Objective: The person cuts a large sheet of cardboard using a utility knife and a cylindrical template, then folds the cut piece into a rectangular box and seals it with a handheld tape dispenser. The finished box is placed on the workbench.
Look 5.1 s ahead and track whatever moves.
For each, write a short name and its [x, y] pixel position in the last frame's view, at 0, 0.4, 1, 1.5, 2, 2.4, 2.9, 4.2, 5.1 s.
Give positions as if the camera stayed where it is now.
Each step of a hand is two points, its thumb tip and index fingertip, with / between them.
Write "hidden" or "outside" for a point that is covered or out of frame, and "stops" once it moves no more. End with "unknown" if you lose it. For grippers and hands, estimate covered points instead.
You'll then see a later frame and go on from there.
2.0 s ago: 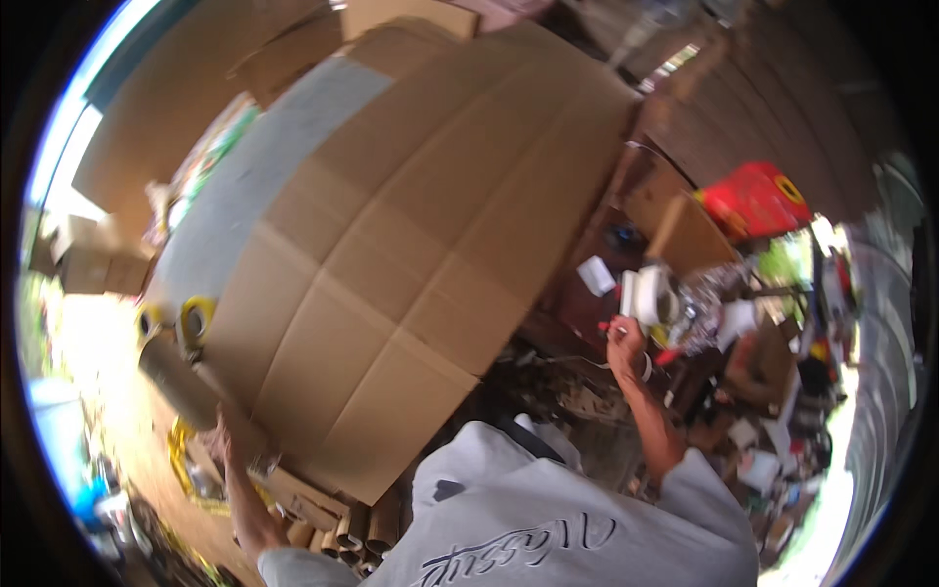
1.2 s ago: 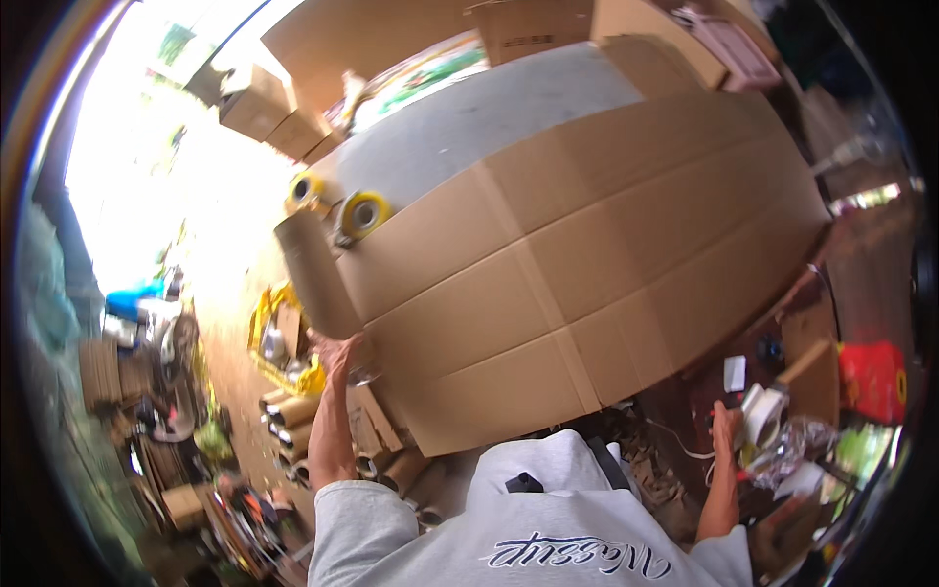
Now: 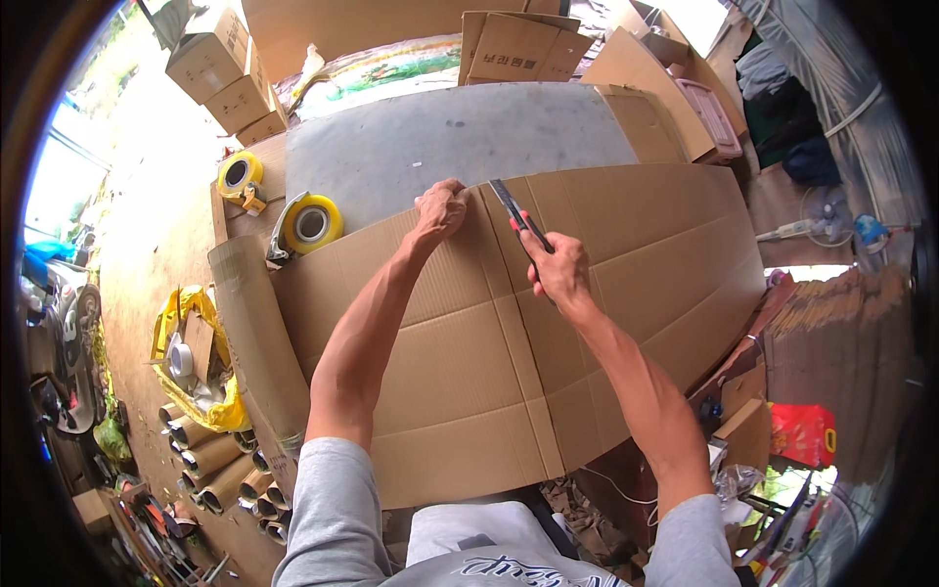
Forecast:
red and black utility knife: [524, 220] [499, 207] [484, 195] [486, 191] [490, 207] [507, 246] [533, 330] [595, 530] [650, 409]
large creased cardboard sheet: [543, 316] [543, 316] [544, 317] [546, 316] [549, 316] [548, 316] [545, 317] [631, 282] [631, 282]
left hand: [465, 191]/[461, 191] [467, 189]/[463, 189] [474, 189]/[469, 188] [483, 188]/[478, 188] [480, 194]/[474, 188] [479, 194]/[473, 189] [479, 193]/[472, 186] [456, 183]/[450, 180] [494, 390]/[478, 357]
right hand: [524, 231]/[537, 264] [509, 222]/[521, 229] [495, 207]/[504, 216] [502, 199]/[511, 205] [507, 205]/[518, 219] [524, 250]/[531, 259] [550, 338]/[559, 347] [595, 534]/[603, 533] [616, 415]/[621, 421]

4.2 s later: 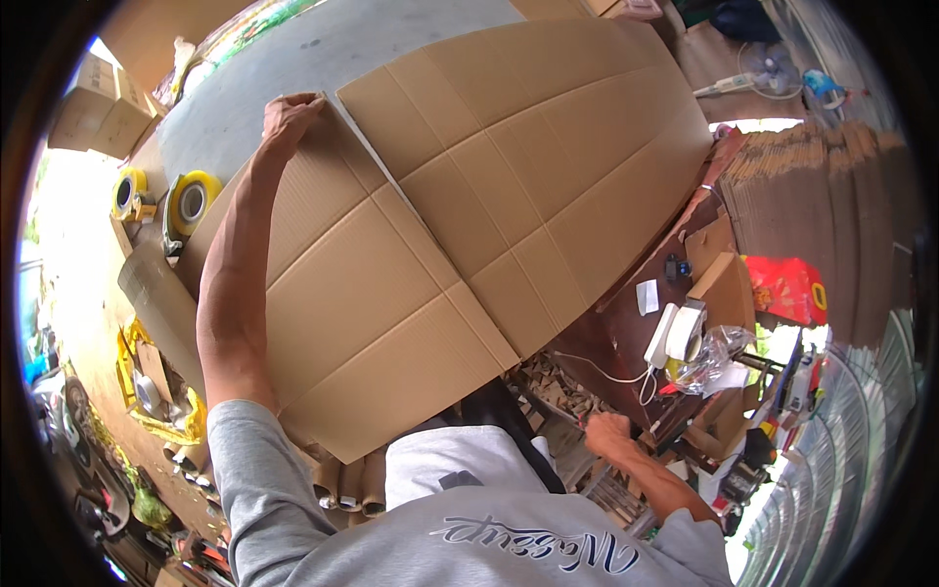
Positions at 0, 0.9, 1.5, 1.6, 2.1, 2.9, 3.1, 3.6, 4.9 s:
brown cardboard tube: [159, 305] [159, 305] [159, 305] [159, 305] [188, 350] [304, 325] [324, 323] [329, 369] [338, 357]
red and black utility knife: [584, 423] [608, 280] [636, 321] [639, 319] [645, 336] stops
smaller cardboard piece for the box: [345, 286] [340, 272] [336, 291] [336, 291] [336, 291] [351, 322] [361, 323] [336, 353] [314, 316]
left hand: [320, 102]/[315, 101] [423, 300]/[394, 270] [432, 338]/[414, 316] [404, 358]/[381, 338] [249, 375]/[194, 392] [305, 369]/[271, 308] [319, 362]/[294, 303] [317, 382]/[305, 338] [320, 402]/[307, 381]
right hand: [585, 427]/[594, 423] [569, 292]/[577, 297] [614, 325]/[629, 326] [614, 322]/[636, 319] [539, 353]/[540, 348] [489, 344]/[482, 341] [460, 374]/[450, 372] [432, 404]/[436, 419] [462, 258]/[457, 263]

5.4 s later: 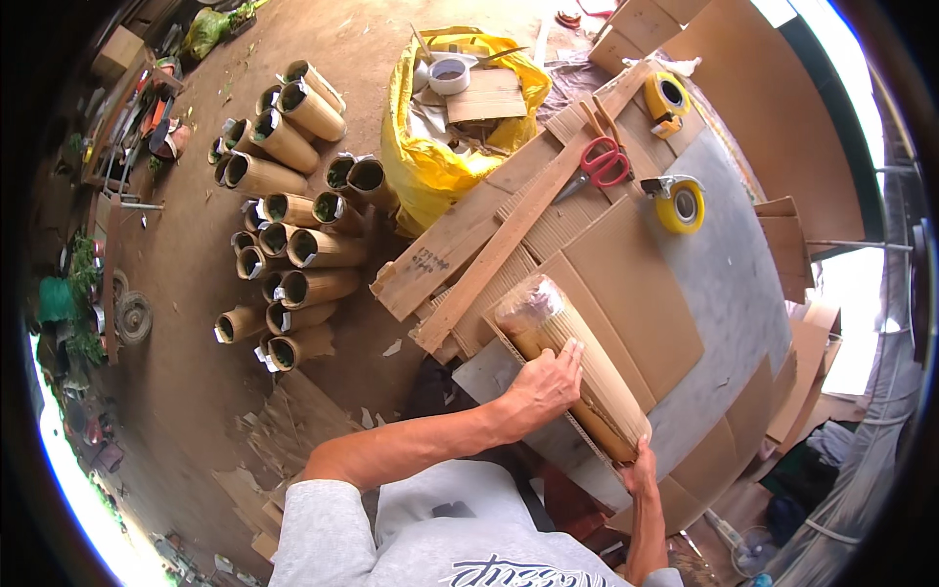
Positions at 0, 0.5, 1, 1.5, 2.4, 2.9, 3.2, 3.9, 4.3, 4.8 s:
brown cardboard tube: [575, 364] [595, 370] [601, 380] hidden hidden hidden hidden hidden hidden hidden
smaller cardboard piece for the box: [602, 330] [598, 336] [586, 350] [585, 362] [609, 363] [594, 361] [577, 357] [558, 303] [571, 320] [585, 358]
white handheld tape dispenser: [590, 583] [590, 583] [590, 583] [590, 583] [590, 583] [590, 583] [590, 583] [584, 582] [580, 559] [596, 549]
left hand: [568, 382]/[573, 361] [563, 377]/[568, 360] [560, 372]/[564, 364] [597, 365]/[596, 345] [549, 340]/[558, 321] [595, 382]/[611, 380] [581, 360]/[605, 362] [584, 340]/[603, 336] [584, 347]/[596, 337] [591, 370]/[602, 364]
right hand: [645, 435]/[632, 432] [656, 296]/[685, 274] [644, 353]/[651, 337] [587, 397]/[610, 363] [614, 388]/[624, 371] [592, 375]/[600, 364] [606, 434]/[613, 431] [580, 575]/[576, 582] [582, 548]/[574, 553] [583, 553]/[578, 540]

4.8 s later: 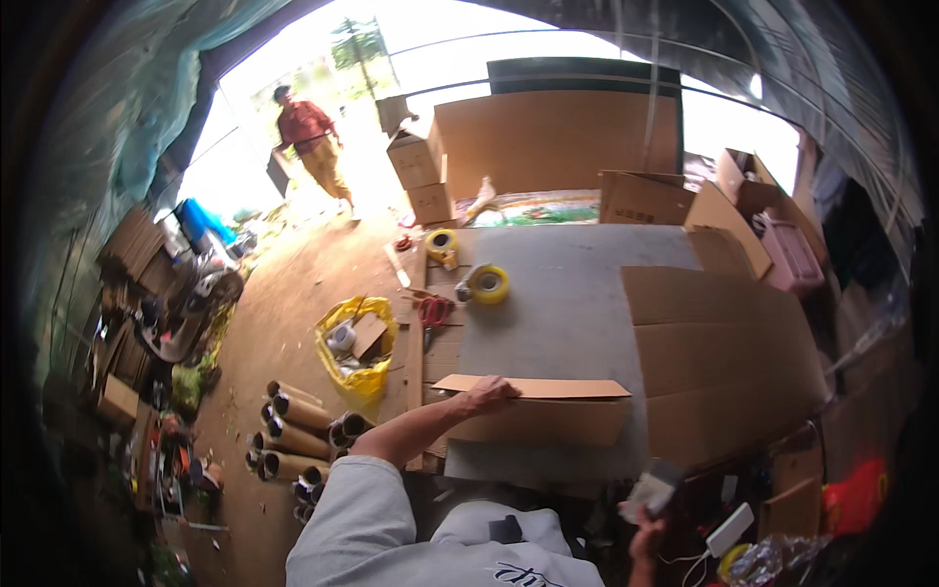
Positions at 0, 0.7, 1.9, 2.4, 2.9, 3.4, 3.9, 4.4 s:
white handheld tape dispenser: [650, 493] [543, 426] [531, 416] [530, 413] [532, 417] stops
left hand: [512, 403]/[520, 394] [515, 405]/[529, 400] [543, 384]/[541, 390] [541, 397]/[534, 397] [544, 394]/[542, 388] [512, 421]/[524, 396] [519, 417]/[522, 399] [519, 416]/[526, 394]
right hand: [647, 506]/[639, 504] [534, 436]/[533, 439] [530, 421]/[526, 439] [533, 412]/[527, 436] [535, 413]/[530, 437] [534, 408]/[529, 431] [541, 400]/[534, 419] [544, 403]/[537, 415]

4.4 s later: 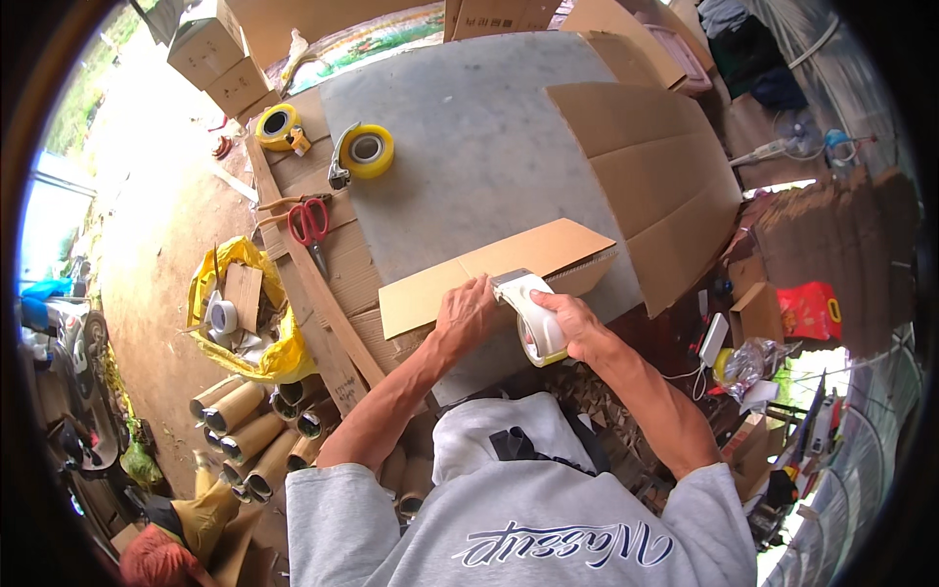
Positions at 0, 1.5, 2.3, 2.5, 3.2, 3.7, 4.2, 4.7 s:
white handheld tape dispenser: [533, 316] [540, 292] [544, 316] [543, 316] [543, 329] [543, 343] [537, 375] [526, 357]
left hand: [491, 308]/[486, 278] [502, 304]/[488, 298] [495, 316]/[509, 272] [493, 318]/[511, 276] [489, 317]/[509, 273] [495, 316]/[510, 275] [494, 315]/[508, 273] [516, 305]/[503, 283]
right hand: [534, 293]/[524, 307] [538, 262]/[524, 278] [544, 296]/[539, 322] [545, 296]/[541, 326] [545, 311]/[540, 338] [550, 330]/[539, 355] [546, 370]/[534, 389] [528, 343]/[520, 367]

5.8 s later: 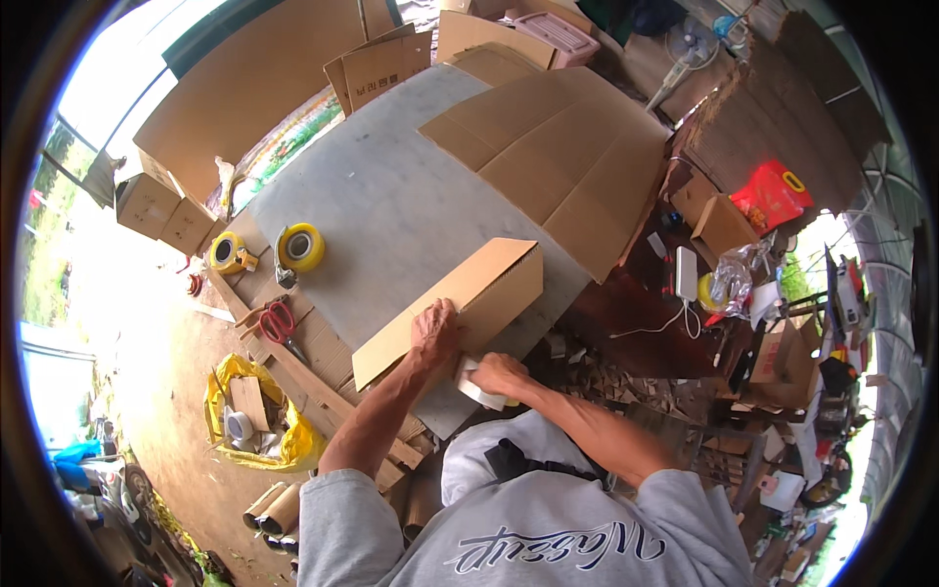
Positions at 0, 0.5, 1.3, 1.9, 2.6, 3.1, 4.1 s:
white handheld tape dispenser: [481, 383] [553, 348] [555, 321] [551, 313] [549, 310] [540, 315] [543, 318]
left hand: [466, 329]/[447, 313] [508, 311]/[500, 293] [491, 249]/[488, 249] [492, 245]/[486, 249] [489, 244]/[484, 249] [495, 264]/[492, 268] [507, 295]/[500, 261]
right hand: [468, 374]/[488, 374] [560, 363]/[557, 359] [565, 317]/[558, 333] [561, 308]/[554, 325] [557, 306]/[549, 324] [549, 310]/[541, 327] [553, 313]/[544, 328]

